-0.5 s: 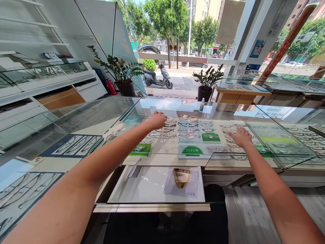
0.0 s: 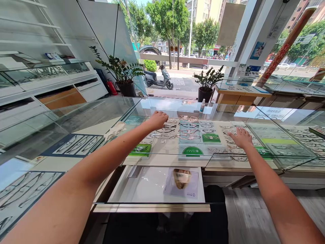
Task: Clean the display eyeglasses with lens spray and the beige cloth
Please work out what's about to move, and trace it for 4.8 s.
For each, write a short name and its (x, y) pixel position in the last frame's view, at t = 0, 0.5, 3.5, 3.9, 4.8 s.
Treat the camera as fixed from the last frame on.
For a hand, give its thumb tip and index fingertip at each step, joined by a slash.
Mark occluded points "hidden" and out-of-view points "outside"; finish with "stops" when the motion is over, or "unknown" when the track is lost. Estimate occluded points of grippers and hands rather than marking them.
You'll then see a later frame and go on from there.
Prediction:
dark-framed eyeglasses: hidden hidden (165, 133) (166, 164) (169, 113)
left hand: (164, 125)/(166, 123) (165, 123)/(164, 124) (168, 141)/(172, 137) (156, 164)/(164, 162) (163, 113)/(166, 114)

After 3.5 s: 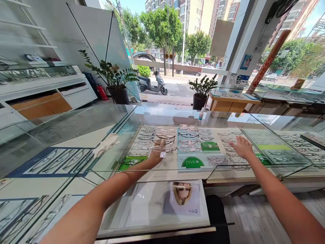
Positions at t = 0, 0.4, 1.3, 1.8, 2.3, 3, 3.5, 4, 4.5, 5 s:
dark-framed eyeglasses: (164, 144) (166, 180) (168, 123) (168, 122) (167, 125) stops
left hand: (167, 152)/(171, 147) (155, 181)/(163, 176) (162, 122)/(165, 123) (163, 123)/(166, 122) (165, 126)/(167, 125) (164, 123)/(166, 125) (142, 149)/(142, 151) (107, 161)/(109, 148) (99, 145)/(102, 144) (90, 145)/(92, 145)

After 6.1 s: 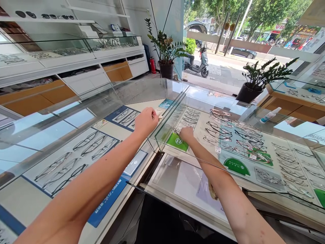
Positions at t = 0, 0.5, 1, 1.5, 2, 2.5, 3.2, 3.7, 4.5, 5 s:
thin oval-rimmed eyeglasses: (178, 133) (176, 138) (172, 176) (187, 120) (188, 119) (187, 121) (185, 125) (187, 129) stops
right hand: (180, 133)/(182, 134) (179, 140)/(179, 143) (181, 178)/(183, 183) (193, 121)/(195, 125) (191, 120)/(193, 125) (190, 119)/(191, 122) (189, 127)/(190, 127) (176, 175)/(178, 177) unknown

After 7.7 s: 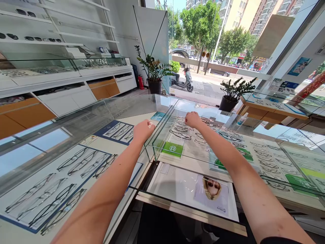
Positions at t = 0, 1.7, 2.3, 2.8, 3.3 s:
slim metal-framed eyeglasses: hidden hidden hidden (177, 152) (179, 144)

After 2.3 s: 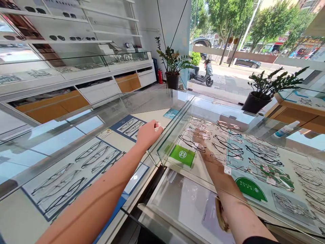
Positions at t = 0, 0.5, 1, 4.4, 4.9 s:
slim metal-framed eyeglasses: hidden (187, 160) (188, 167) (200, 125) (200, 125)

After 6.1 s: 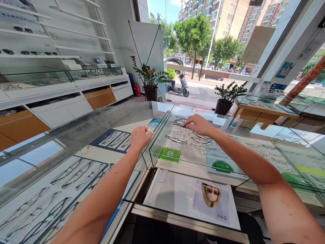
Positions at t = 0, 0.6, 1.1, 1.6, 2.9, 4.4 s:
white drawer with wooden front: (189, 200) (189, 200) (189, 200) (189, 200) (189, 200) (194, 179)
hinged glass display case door: (192, 195) (192, 195) (192, 195) (192, 195) (206, 170) (202, 166)
black-rimmed eyeglasses: (180, 123) (182, 114) stops
right hand: (186, 125)/(184, 129) (182, 113)/(183, 111) (181, 114)/(182, 112) (180, 117)/(179, 115) (235, 176)/(251, 159) (201, 182)/(202, 191)

